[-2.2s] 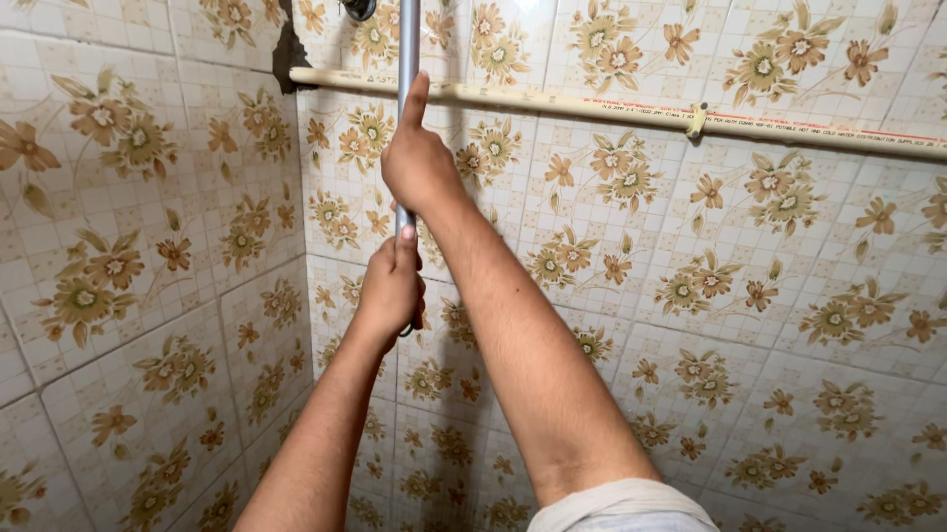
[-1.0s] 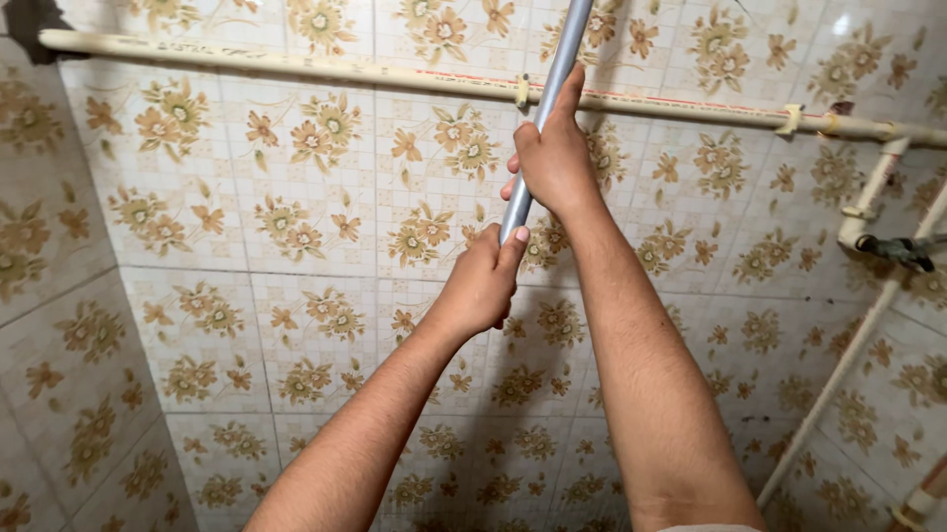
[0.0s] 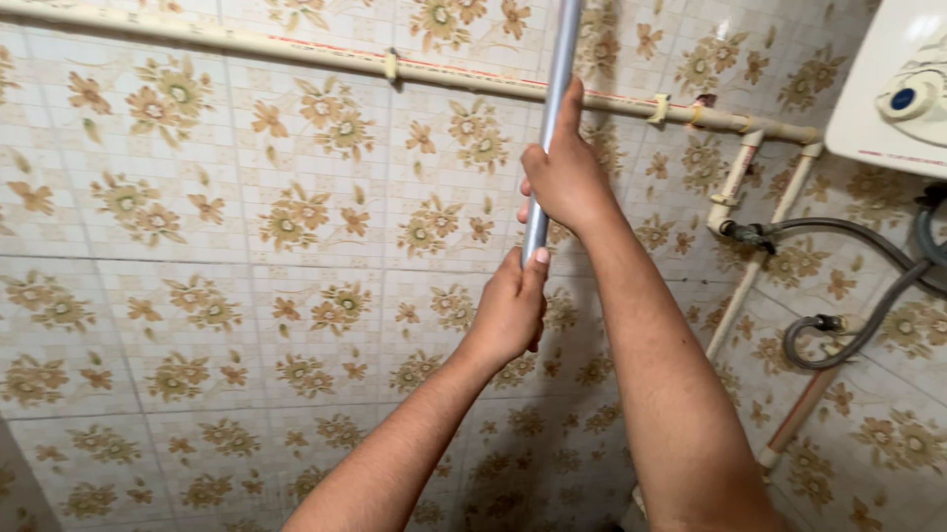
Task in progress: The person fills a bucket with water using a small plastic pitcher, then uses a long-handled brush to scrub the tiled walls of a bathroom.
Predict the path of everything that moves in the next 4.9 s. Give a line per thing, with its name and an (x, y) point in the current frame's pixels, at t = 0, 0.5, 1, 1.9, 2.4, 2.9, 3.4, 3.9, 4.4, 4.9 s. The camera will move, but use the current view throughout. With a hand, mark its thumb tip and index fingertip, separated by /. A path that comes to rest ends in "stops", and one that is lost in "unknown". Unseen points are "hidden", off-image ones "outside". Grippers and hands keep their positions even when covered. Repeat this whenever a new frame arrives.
long-handled brush with grey pole and teal head: (561, 77) (606, 61) (468, 37) (619, 140) (538, 264) (541, 253) (415, 332) (320, 338) (171, 324) (170, 242)
left hand: (541, 249)/(538, 277) (554, 243)/(563, 266) (457, 219)/(491, 260) (563, 286)/(575, 323) (470, 394)/(476, 424) (474, 368)/(470, 399) (340, 491)/(338, 529) outside (218, 512)/outside (233, 418)/(288, 446)
right hand: (532, 152)/(584, 75) (564, 134)/(629, 59) (458, 126)/(505, 37) (582, 206)/(637, 147) (499, 321)/(549, 271) (503, 299)/(551, 254) (361, 409)/(414, 355) (256, 444)/(306, 370) (173, 400)/(200, 338) (179, 313)/(208, 253)

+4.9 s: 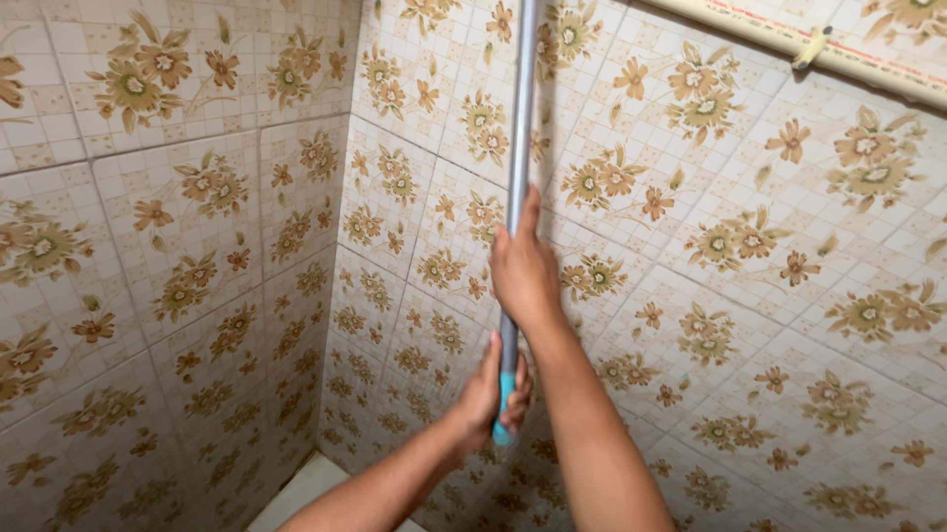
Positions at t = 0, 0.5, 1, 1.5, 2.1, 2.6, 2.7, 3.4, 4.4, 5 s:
long-handled brush with grey pole and teal head: (519, 170) (529, 89) (506, 251) (595, 304) (601, 341) (507, 301) (561, 331) (846, 479) outside outside
left hand: (494, 336)/(522, 384) (503, 255)/(529, 306) (456, 444)/(471, 493) (445, 470)/(439, 531) (453, 511)/outside (408, 528)/outside outside outside outside outside
right hand: (501, 233)/(540, 190) (511, 140)/(555, 96) (481, 292)/(493, 276) (557, 326)/(570, 303) (568, 351)/(578, 338) (482, 332)/(498, 320) (527, 350)/(539, 337) (794, 473)/(804, 442) outside outside

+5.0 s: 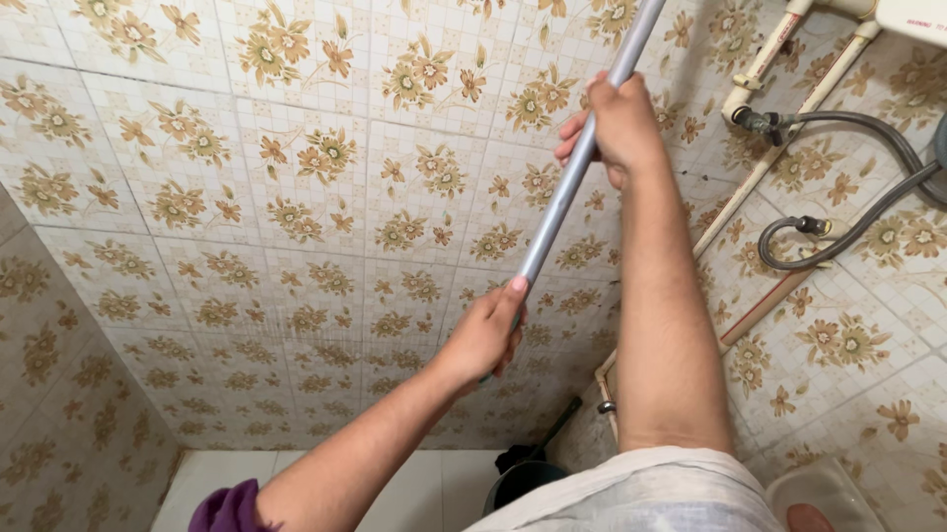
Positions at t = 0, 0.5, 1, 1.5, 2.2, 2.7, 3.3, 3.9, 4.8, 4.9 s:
long-handled brush with grey pole and teal head: (620, 74) (597, 118) (589, 143) (583, 178) (601, 124) (538, 168) (568, 159) (541, 139) outside outside
left hand: (514, 291)/(515, 332) (505, 311)/(506, 349) (503, 328)/(504, 362) (489, 350)/(489, 380) (494, 318)/(497, 345) (458, 363)/(466, 387) (491, 363)/(495, 390) (472, 324)/(476, 348) (527, 184)/(534, 220) (519, 216)/(525, 249)
right hand: (598, 84)/(590, 94) (576, 122)/(570, 138) (568, 153)/(565, 162) (560, 179)/(556, 188) (576, 132)/(570, 140) (517, 176)/(520, 174) (542, 168)/(544, 176) (520, 147)/(519, 160) outside outside/(594, 13)

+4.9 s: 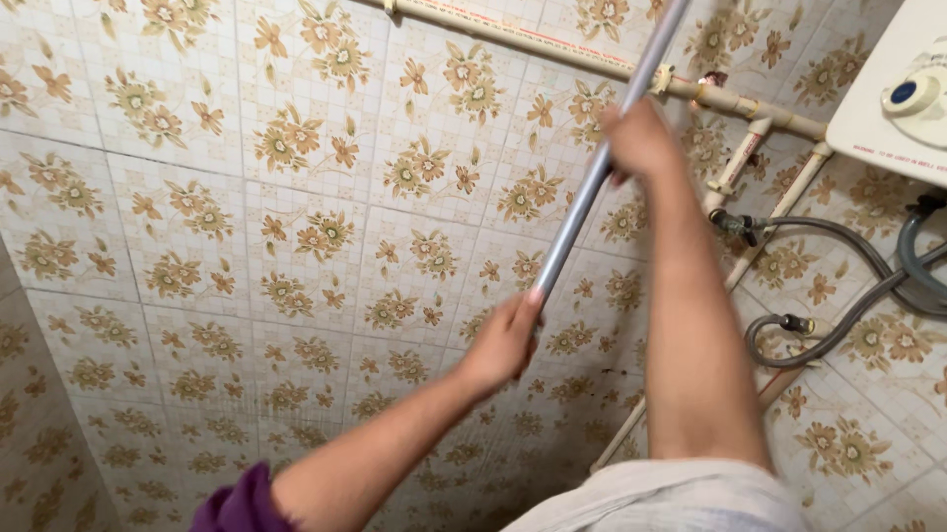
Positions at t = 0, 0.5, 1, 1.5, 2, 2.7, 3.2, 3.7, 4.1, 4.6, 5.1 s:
long-handled brush with grey pole and teal head: (633, 98) (666, 105) (621, 196) (550, 256) (567, 234) (649, 127) outside outside outside outside outside
left hand: (533, 306)/(535, 337) (540, 296)/(535, 329) (516, 369)/(506, 392) (439, 422)/(434, 450) (457, 399)/(453, 426) (560, 309)/(567, 341) (566, 151)/(588, 180) (448, 123)/(460, 157) (275, 113)/(303, 140) (275, 106)/(289, 140) (270, 121)/(286, 152)
right hand: (601, 123)/(601, 147) (632, 127)/(624, 149) (596, 206)/(593, 208) (521, 264)/(523, 265) (541, 242)/(541, 253) (612, 155)/(674, 109) outside outside outside outside outside

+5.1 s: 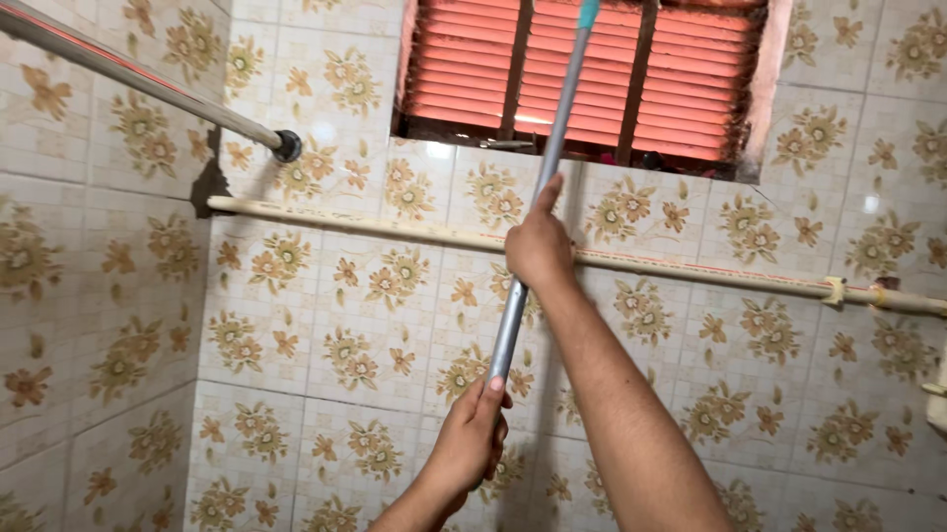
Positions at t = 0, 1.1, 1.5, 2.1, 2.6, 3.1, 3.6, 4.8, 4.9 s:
long-handled brush with grey pole and teal head: (549, 166) (528, 174) (480, 176) (666, 196) (495, 175) (394, 190) (479, 189) (334, 223) (324, 191)
left hand: (495, 382)/(505, 411) (484, 387)/(496, 419) (479, 393)/(490, 424) (597, 402)/(595, 435) (452, 381)/(471, 417) (392, 399)/(418, 436) (411, 387)/(423, 426) (315, 377)/(346, 414) (313, 336)/(344, 374)
right hand: (523, 232)/(568, 175) (506, 241)/(547, 184) (472, 242)/(503, 182) (629, 256)/(687, 204) (476, 238)/(515, 179) (393, 262)/(417, 198) (444, 238)/(495, 189) (341, 290)/(307, 299) (333, 252)/(307, 267)

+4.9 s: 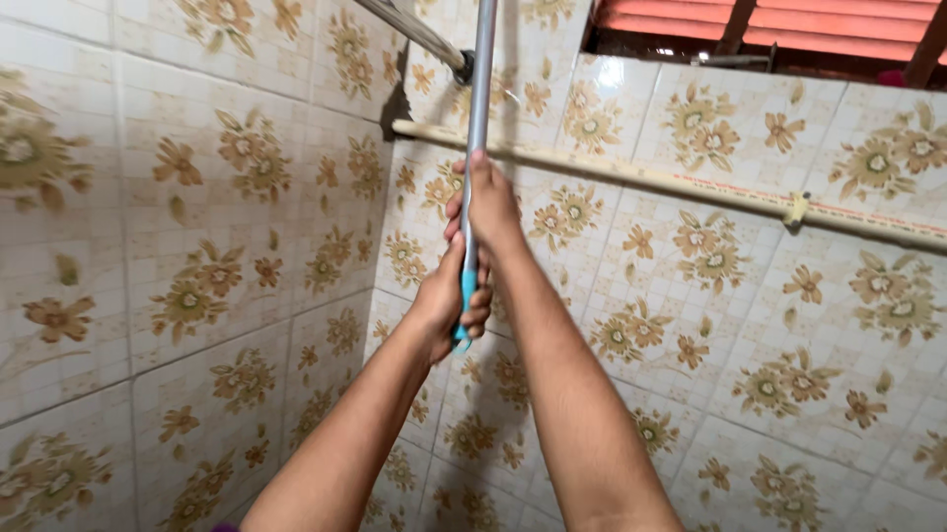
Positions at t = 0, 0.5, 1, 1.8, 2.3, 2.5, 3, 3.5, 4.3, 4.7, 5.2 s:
long-handled brush with grey pole and teal head: (481, 89) (472, 175) (473, 134) (459, 152) (321, 99) (305, 100) (283, 74) (360, 91) (341, 59) outside (376, 83)
left hand: (457, 236)/(481, 277) (451, 314)/(471, 361) (438, 274)/(457, 329) (435, 317)/(452, 333) (307, 338)/(363, 353) (313, 335)/(362, 357) (303, 315)/(350, 335) (294, 294)/(319, 330) (292, 260)/(316, 304) (276, 278)/(318, 311) (334, 293)/(360, 331)
right hand: (483, 156)/(458, 172) (466, 245)/(454, 261) (457, 204)/(454, 225) (440, 207)/(434, 209) (309, 167)/(307, 183) (300, 177)/(297, 187) (268, 145)/(278, 156) (317, 159)/(318, 178) (301, 121)/(312, 142) (242, 104)/(273, 107) (338, 144)/(348, 157)

